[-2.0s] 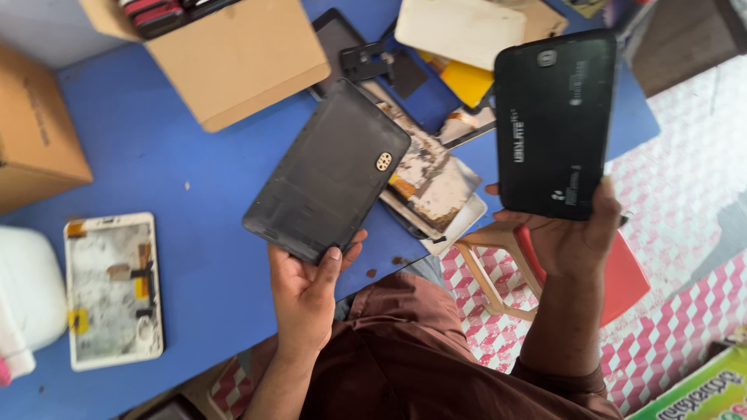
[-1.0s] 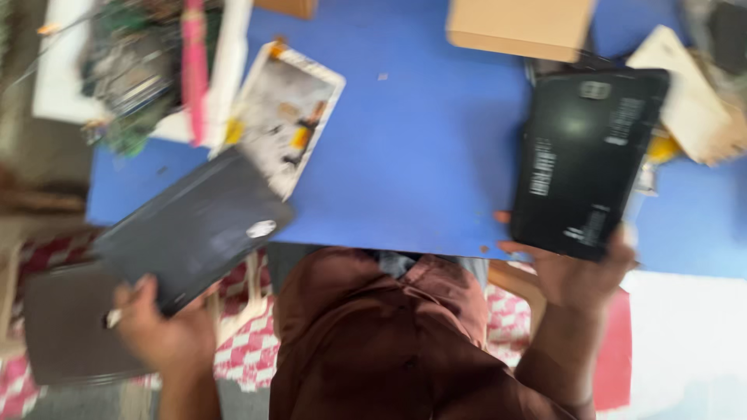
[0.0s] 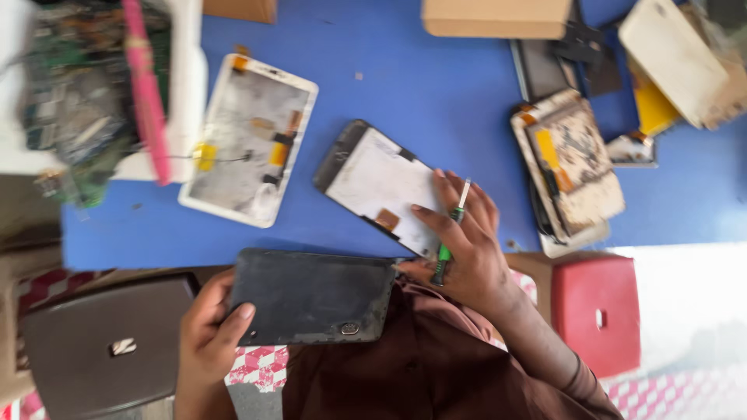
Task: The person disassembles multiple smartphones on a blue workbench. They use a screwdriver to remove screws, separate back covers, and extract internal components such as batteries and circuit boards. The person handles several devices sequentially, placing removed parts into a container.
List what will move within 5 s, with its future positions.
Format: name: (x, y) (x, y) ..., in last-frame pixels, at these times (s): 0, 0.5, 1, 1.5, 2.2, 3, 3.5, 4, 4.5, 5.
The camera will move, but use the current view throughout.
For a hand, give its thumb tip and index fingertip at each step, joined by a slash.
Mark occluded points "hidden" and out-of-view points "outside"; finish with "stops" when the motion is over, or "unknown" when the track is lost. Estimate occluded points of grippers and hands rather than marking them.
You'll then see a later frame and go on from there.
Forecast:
dark gray tablet back cover: (313, 297) (584, 230) (672, 119) (634, 108) (664, 113) stops
black tablet screen with white backing: (385, 189) (439, 187) (418, 189) (338, 183) (256, 143) (260, 154) stops
green-handled screwdriver: (451, 236) (690, 262) (727, 188) (709, 203) (685, 225) (650, 215) (728, 204) outside (723, 210) (718, 195)
rusty display panel with yellow tape: (574, 167) (574, 167) (574, 167) (574, 167) (574, 167) (565, 178) (649, 152) (690, 195) (651, 155) (648, 146)
left hand: (247, 308)/(249, 273) (468, 305)/(452, 235) (450, 260)/(461, 243) (326, 263)/(324, 249) (208, 223)/(206, 216) (417, 272)/(418, 261) (410, 262)/(408, 252) (423, 237)/(420, 221) (530, 156)/(519, 138) (540, 141)/(521, 140)
right hand: (397, 268)/(417, 207) (675, 226)/(676, 221) (724, 154)/(725, 154) (665, 169)/(652, 160) (663, 203)/(693, 195) (594, 202)/(645, 166) (717, 175)/(722, 163) outside/(746, 217) (724, 177)/(723, 181) (718, 163)/(716, 169)

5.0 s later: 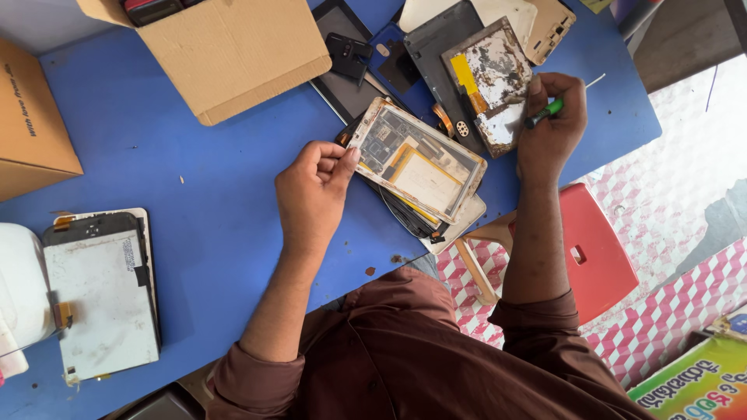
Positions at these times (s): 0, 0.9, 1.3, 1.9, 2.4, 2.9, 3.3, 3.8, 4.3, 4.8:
dark gray tablet back cover: (449, 64) (449, 64) (449, 64) (449, 64) (406, 91) (445, 80) (438, 92) stops
green-handled screwdriver: (553, 107) (545, 107) (540, 108) (524, 118) (469, 162) (509, 131) (518, 129) (399, 243) (396, 248) (392, 249)
rusty display panel with yellow tape: (493, 86) (485, 90) (479, 92) (482, 84) (469, 91) (493, 75) (499, 76) (354, 207) stops
white-framed touchscreen glass: (416, 161) (405, 166) (396, 166) (357, 201) (361, 225) (339, 216) (339, 217) (336, 216) (333, 212) (338, 209)
left hand: (358, 150)/(346, 156) (349, 156)/(346, 149) (332, 155)/(333, 148) (276, 212)/(278, 199) (276, 248)/(282, 231) (264, 240)/(273, 225) (268, 239)/(277, 224) (268, 241)/(282, 223) (259, 244)/(275, 224) (282, 240)/(277, 222)
right hand: (536, 81)/(539, 86) (523, 84)/(531, 78) (512, 88)/(524, 74) (493, 101)/(518, 78) (423, 153)/(448, 118) (474, 141)/(498, 104) (474, 138)/(500, 97) (367, 265)/(362, 213) (371, 274)/(355, 223) (361, 283)/(357, 220)

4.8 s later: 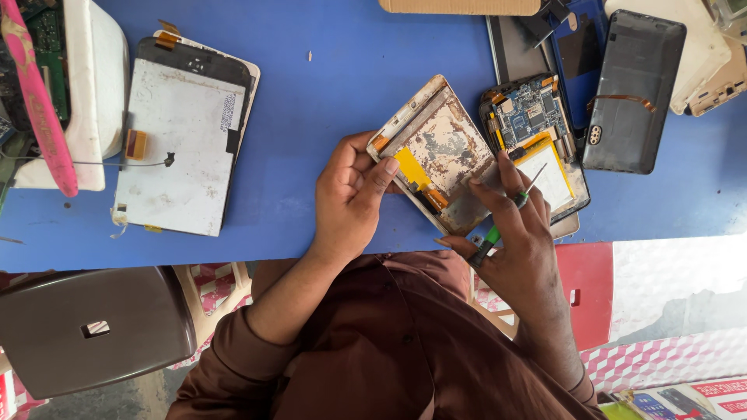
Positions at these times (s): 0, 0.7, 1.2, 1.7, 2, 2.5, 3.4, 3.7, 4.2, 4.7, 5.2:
green-handled screwdriver: (498, 229) (505, 228) (500, 229) (509, 230) (505, 229) (495, 219) (508, 240) (528, 232) (524, 237) (506, 207) (506, 190)
rusty display panel with yellow tape: (446, 163) (407, 186) (400, 206) (421, 230) (420, 230) (386, 196) (393, 213) (393, 208) (393, 215) (388, 186) (387, 177)
white-framed touchscreen glass: (439, 157) (401, 179) (395, 199) (417, 223) (414, 222) (381, 189) (393, 205) (392, 200) (391, 208) (384, 182) (383, 173)
left hand: (391, 161)/(389, 139) (345, 171)/(344, 152) (340, 196)/(338, 174) (367, 224)/(368, 203) (366, 228)/(368, 205) (312, 187)/(313, 164) (343, 195)/(320, 171) (319, 190)/(298, 174) (314, 205)/(295, 189) (321, 179)/(304, 167) (333, 175)/(325, 156)
right hand: (440, 244)/(478, 182) (460, 217)/(474, 192) (452, 220)/(467, 186) (452, 212)/(472, 191) (454, 206)/(474, 194) (443, 218)/(455, 173) (451, 226)/(480, 201) (474, 224)/(493, 201) (475, 218)/(495, 205) (460, 200)/(471, 164) (454, 182)/(468, 155)

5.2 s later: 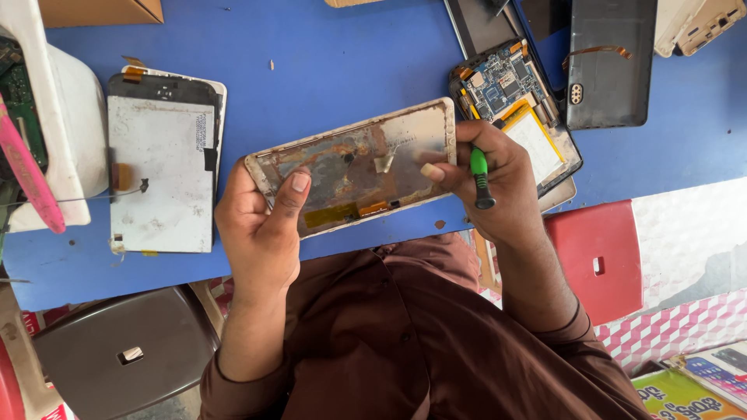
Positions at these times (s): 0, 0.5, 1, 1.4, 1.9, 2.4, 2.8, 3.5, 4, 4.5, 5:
green-handled screwdriver: (479, 165) (482, 161) (492, 195) (492, 210) (491, 212) (494, 222) (491, 229) (497, 187) (497, 207) (498, 209) (517, 176)
rusty display panel with yellow tape: (356, 170) (377, 173) (381, 208) (372, 217) (375, 215) (391, 221) (395, 222) (381, 198) (385, 212) (386, 211) (399, 154)
white-framed touchscreen glass: (351, 167) (375, 171) (380, 203) (372, 216) (375, 212) (390, 218) (394, 218) (378, 192) (382, 206) (382, 206) (394, 149)
left hand: (299, 177)/(290, 159) (327, 179)/(318, 163) (342, 219)/(329, 205) (339, 226)/(330, 213) (339, 224)/(329, 212) (358, 243)/(331, 222) (359, 235)/(341, 228) (335, 205)/(316, 176) (329, 214)/(323, 194) (326, 208)/(323, 198) (342, 213)/(314, 156)
right hand: (426, 165)/(435, 136) (431, 158)/(449, 147) (431, 207)/(449, 165) (431, 205)/(452, 184) (433, 199)/(457, 188) (435, 210)/(462, 193) (427, 211)/(460, 197) (449, 175)/(466, 172) (444, 192)/(468, 185) (448, 192)/(473, 189) (493, 163)/(496, 153)

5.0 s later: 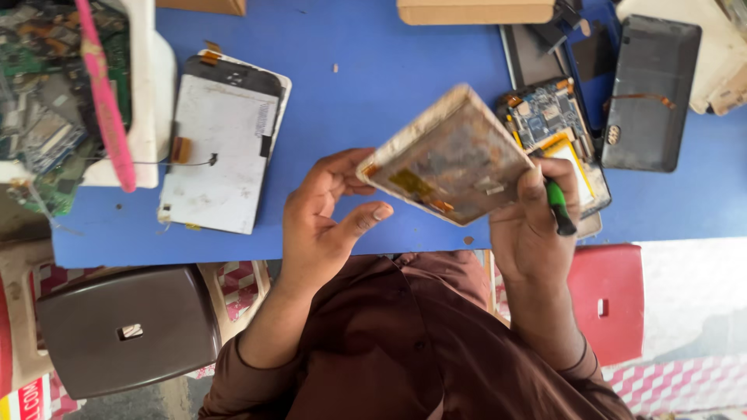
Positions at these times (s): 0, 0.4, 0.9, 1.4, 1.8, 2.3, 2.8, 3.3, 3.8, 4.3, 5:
green-handled screwdriver: (556, 196) (479, 203) (493, 186) (490, 211) (495, 217) (488, 198) (493, 208) (498, 244) (499, 257) (511, 262) (506, 255)
rusty display panel with yellow tape: (449, 160) (376, 158) (430, 200) (422, 221) (420, 227) (412, 227) (419, 220) (437, 231) (435, 249) (434, 252) (439, 249)
white-framed touchscreen glass: (446, 155) (373, 151) (431, 193) (424, 214) (422, 220) (414, 220) (421, 213) (437, 228) (431, 242) stops
left hand: (392, 207)/(372, 151) (365, 181)/(360, 168) (401, 208)/(387, 207) (401, 200)/(395, 192) (395, 201)/(395, 200) (393, 179)/(392, 183) (396, 199)/(394, 184) (401, 236)/(401, 218) (404, 257)/(404, 235) (406, 249)/(403, 232) (407, 249)/(406, 236)
right hand: (535, 181)/(538, 173) (442, 185)/(447, 184) (453, 179)/(459, 153) (449, 203)/(453, 192) (456, 207)/(460, 203) (450, 181)/(451, 182) (454, 194)/(460, 197) (454, 243)/(465, 211) (449, 256)/(460, 227) (477, 259)/(458, 230) (485, 253)/(465, 222)

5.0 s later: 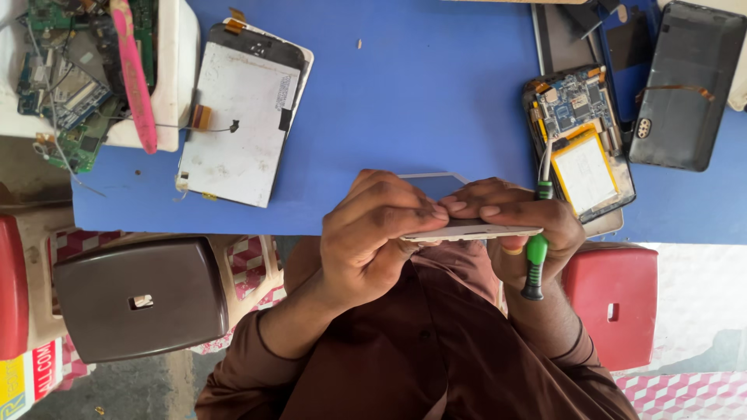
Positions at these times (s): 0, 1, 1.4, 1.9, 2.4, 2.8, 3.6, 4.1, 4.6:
green-handled screwdriver: (537, 246) (467, 204) (425, 201) (405, 214) (400, 213) (396, 213) (525, 202) (503, 198) (497, 198)
rusty display panel with yellow tape: (469, 236) (401, 179) (368, 175) (255, 162) (244, 146) (242, 139) stops
white-framed touchscreen glass: (465, 228) (404, 174) (370, 169) (255, 156) (245, 140) (242, 133) stops
left hand: (435, 234)/(435, 220) (386, 252)/(298, 163) (361, 259)/(265, 194) (276, 218)/(166, 181) (275, 197)/(162, 166) (275, 196)/(167, 159) (356, 176)/(341, 149) (349, 38)/(353, 46) (360, 32)/(357, 31)
right hand: (516, 243)/(494, 210) (432, 186)/(441, 189) (393, 194)/(398, 181) (371, 207)/(367, 188) (366, 207)/(359, 193) (360, 203)/(354, 192) (508, 170)/(483, 152) (471, 173)/(462, 156) (461, 179)/(455, 162)

